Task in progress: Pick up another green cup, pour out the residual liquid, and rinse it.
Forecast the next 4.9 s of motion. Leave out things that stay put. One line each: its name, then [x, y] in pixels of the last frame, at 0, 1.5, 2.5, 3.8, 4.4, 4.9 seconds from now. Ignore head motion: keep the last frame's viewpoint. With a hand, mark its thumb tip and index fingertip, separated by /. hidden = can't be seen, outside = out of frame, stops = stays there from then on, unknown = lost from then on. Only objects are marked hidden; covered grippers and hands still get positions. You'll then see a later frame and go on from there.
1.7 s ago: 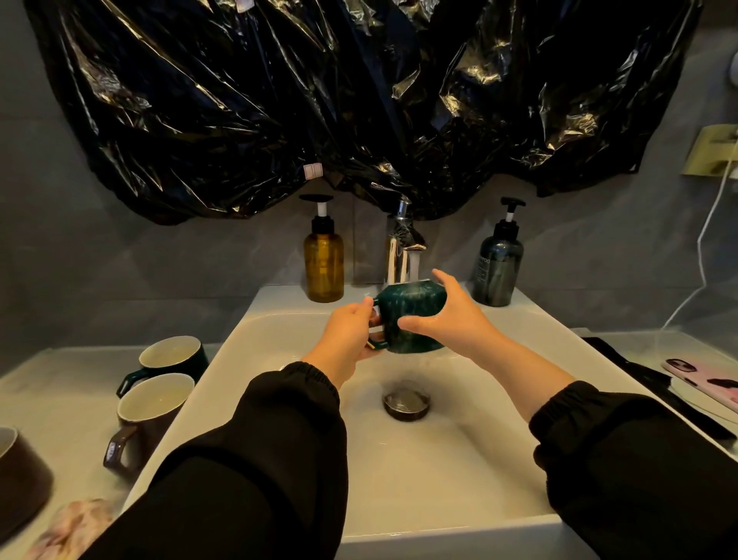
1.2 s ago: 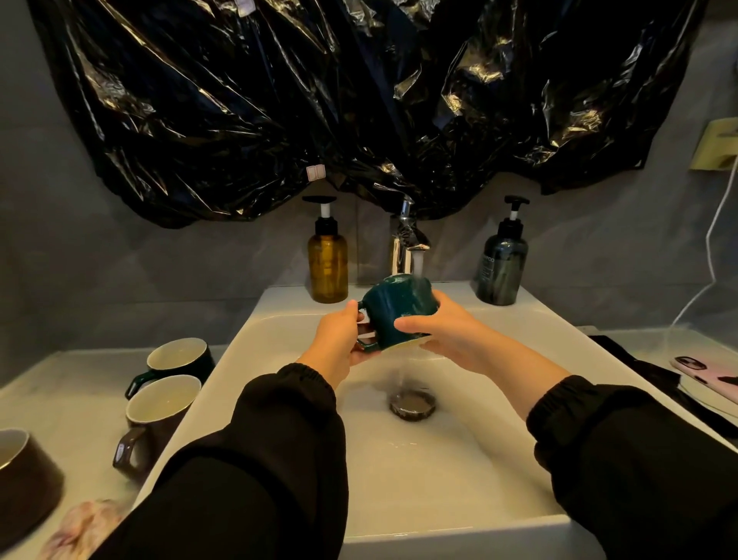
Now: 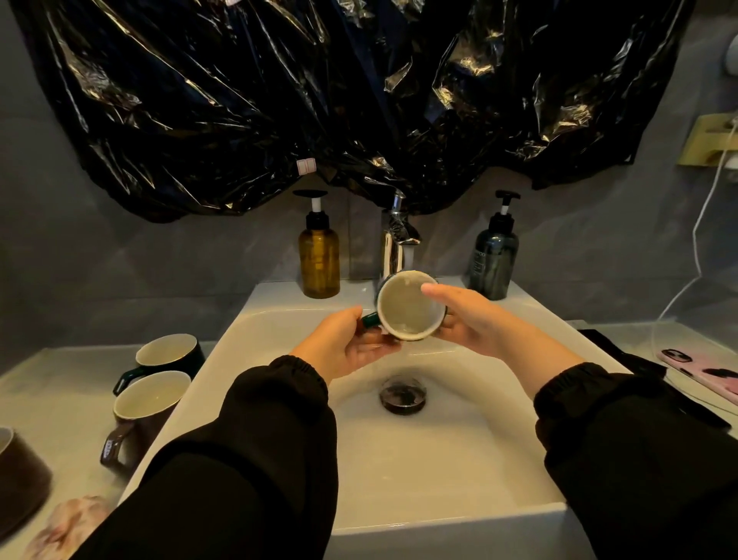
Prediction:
dark green mug with white interior: [411, 305] [410, 322] [432, 312] [392, 314] [446, 305] [405, 313]
left hand: [365, 311]/[381, 323] [397, 322]/[390, 314] [413, 321]/[385, 277] [360, 302]/[371, 311] [402, 296]/[416, 306] [368, 320]/[378, 328]
right hand: [416, 291]/[419, 296] [415, 306]/[415, 302] [421, 305]/[422, 294] [379, 320]/[402, 277] [444, 307]/[438, 287] [409, 303]/[409, 293]

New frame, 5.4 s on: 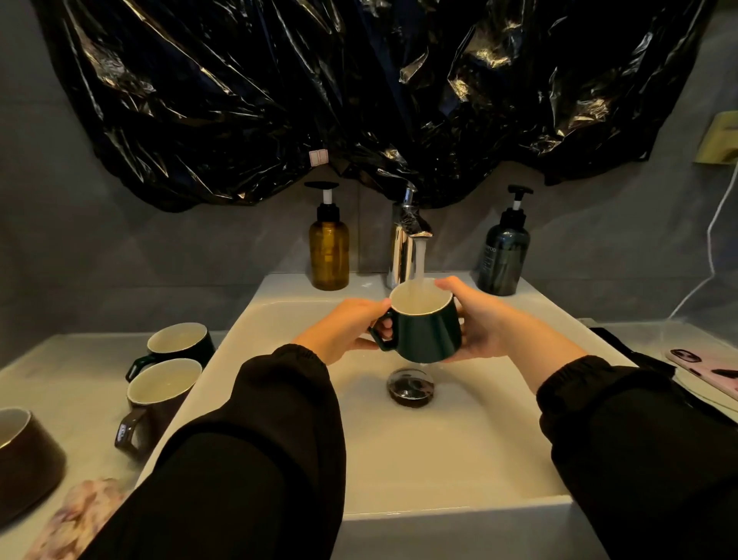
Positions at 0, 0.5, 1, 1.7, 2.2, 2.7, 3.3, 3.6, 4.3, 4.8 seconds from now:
dark green mug with white interior: [423, 322] [414, 331] [418, 330] [430, 309] [409, 301] [417, 309] [403, 322] [384, 302] [269, 324] outside
pink patterned rag: [75, 517] [75, 517] [75, 517] [75, 517] [75, 517] [75, 517] hidden hidden hidden outside
chrome faucet lever: [409, 196] [409, 196] [409, 196] [409, 196] [409, 196] [409, 196] [390, 178] [394, 185] [405, 200] [405, 200]
left hand: [393, 301]/[396, 317] [380, 299]/[383, 320] [389, 329]/[391, 349] [390, 321]/[397, 320] [355, 336]/[364, 319] [387, 303]/[391, 322] [384, 339]/[386, 330] [361, 330]/[362, 316] [221, 306]/[220, 331] outside
right hand: [428, 286]/[437, 316] [421, 297]/[427, 335] [421, 299]/[424, 314] [446, 263]/[421, 277] [405, 296]/[411, 274] [438, 274]/[437, 306] [369, 210]/[380, 171] [366, 215]/[373, 188] [340, 330]/[339, 307] outside/[28, 530]

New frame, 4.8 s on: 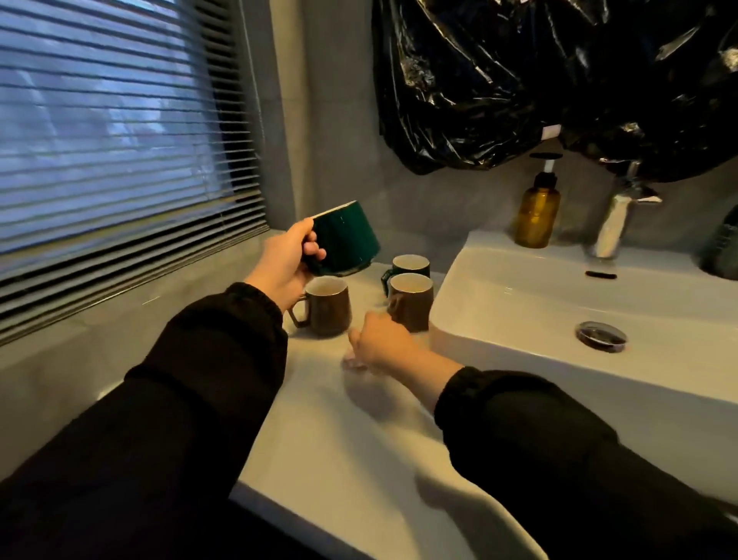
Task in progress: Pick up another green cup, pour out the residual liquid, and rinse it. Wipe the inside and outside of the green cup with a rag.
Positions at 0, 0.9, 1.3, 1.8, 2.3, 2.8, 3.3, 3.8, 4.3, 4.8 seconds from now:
dark green mug with white interior: [344, 239] [481, 224] [588, 253] [585, 255] [583, 262] [596, 270] [595, 276] [598, 272] [620, 262] [616, 267]
pink patterned rag: [353, 359] [576, 282] [671, 298] [678, 251] [676, 258] [675, 265] [616, 249] [608, 249] [655, 238] [636, 238]
left hand: [310, 221]/[313, 230] [446, 203]/[452, 216] [559, 236]/[568, 243] [556, 232]/[562, 242] [555, 234]/[562, 247] [571, 242]/[575, 255] [576, 240]/[590, 251] stops
right hand: [353, 346]/[359, 331] [541, 270]/[542, 265] [634, 268]/[647, 289] [661, 245]/[678, 274] [681, 235]/[693, 278] [672, 258]/[686, 230] [603, 271]/[606, 249] [628, 257]/[616, 256] [671, 241]/[657, 234] [650, 244]/[636, 235]

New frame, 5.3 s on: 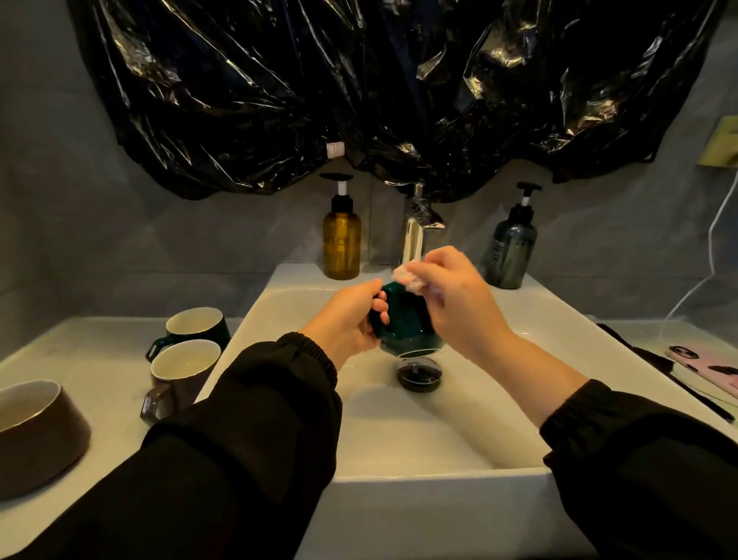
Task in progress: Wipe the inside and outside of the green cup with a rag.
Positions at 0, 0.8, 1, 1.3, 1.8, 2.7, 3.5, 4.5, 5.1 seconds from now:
dark green mug with white interior: [407, 318] [382, 283] [379, 281] [398, 282] [411, 278] [434, 280] [410, 284] [428, 307] [413, 344]
pink patterned rag: [408, 278] [397, 276] [391, 284] [424, 265] [442, 238] [488, 258] [429, 324] hidden [430, 346]
left hand: [379, 284]/[386, 294] [347, 278]/[354, 280] [347, 279]/[352, 279] [354, 271]/[363, 279] [376, 254]/[374, 278] [403, 278]/[407, 299] [403, 300]/[405, 314] [407, 312]/[404, 323] [400, 311]/[396, 333]
right hand: [427, 285]/[411, 268] [414, 286]/[398, 270] [404, 286]/[387, 276] [442, 280]/[421, 260] [445, 259]/[437, 230] [497, 236]/[495, 224] [414, 300]/[403, 299] [441, 367]/[420, 353] [448, 349]/[428, 332]

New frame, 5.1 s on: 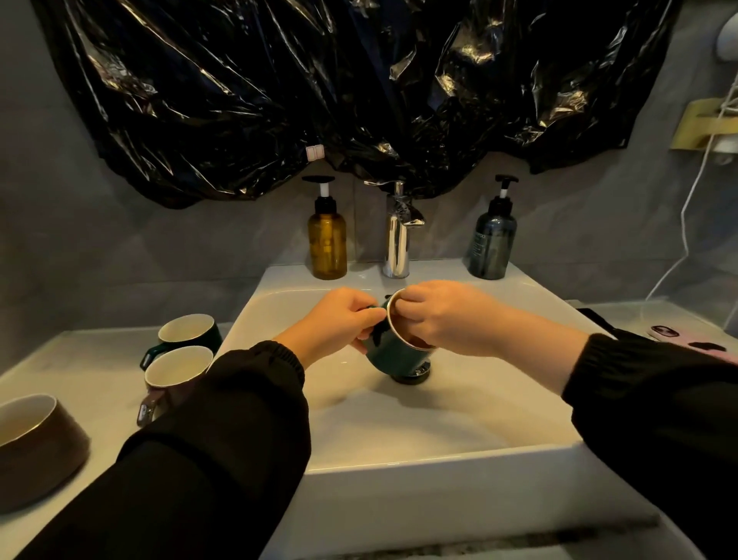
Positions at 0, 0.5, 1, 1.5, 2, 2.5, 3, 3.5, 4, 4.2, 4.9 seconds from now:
dark green mug with white interior: [398, 338] [389, 307] [390, 316] [410, 326] [404, 302] [381, 284] [390, 280] [388, 269] [392, 276] [399, 285] [393, 283]
pink patterned rag: [416, 339] [417, 345] [439, 350] [462, 356] [454, 330] [384, 257] [406, 242] [411, 252] [458, 317] [466, 324] [404, 251]
left hand: [384, 307]/[381, 329] [381, 300]/[371, 320] [373, 293]/[375, 310] [392, 297]/[382, 290] [406, 299]/[394, 278] [374, 258]/[392, 271] [376, 259]/[388, 273] [372, 250]/[394, 266] [362, 252]/[400, 276] [360, 254]/[399, 291] [384, 260]/[394, 281]
right hand: [433, 342]/[413, 326] [400, 315]/[385, 321] [413, 327]/[395, 320] [428, 331]/[412, 324] [421, 299]/[407, 292] [405, 274]/[387, 260] [429, 260]/[406, 244] [423, 258]/[411, 245] [428, 271]/[419, 267] [430, 271]/[423, 276] [411, 259]/[401, 253]

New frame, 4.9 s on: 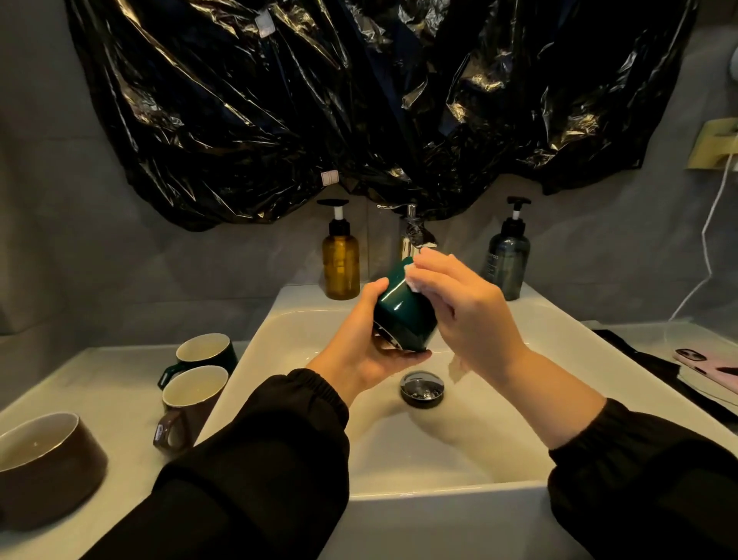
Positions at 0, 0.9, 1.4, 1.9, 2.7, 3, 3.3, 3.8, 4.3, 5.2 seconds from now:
dark green mug with white interior: [406, 306] [395, 292] [393, 292] [412, 291] [447, 338] [451, 341] [441, 335] [423, 351] [419, 345] [425, 330]
pink patterned rag: [416, 275] [386, 303] [410, 272] [468, 343] [521, 372] [519, 374] [490, 360] [474, 361] [415, 307] [433, 291]
left hand: [396, 283]/[407, 304] [372, 274]/[410, 289] [375, 272]/[410, 289] [407, 282]/[387, 267] [417, 306]/[416, 319] [408, 342]/[406, 352] [409, 318]/[408, 333] [416, 324]/[414, 328] [403, 306]/[405, 320] [413, 314]/[413, 330]
right hand: [424, 283]/[414, 277] [404, 318]/[384, 298] [418, 293]/[406, 270] [447, 274]/[425, 278] [473, 324]/[461, 329] [466, 327]/[467, 338] [474, 319]/[465, 315] [424, 301]/[411, 298] [435, 307]/[406, 303] [441, 290]/[425, 280]

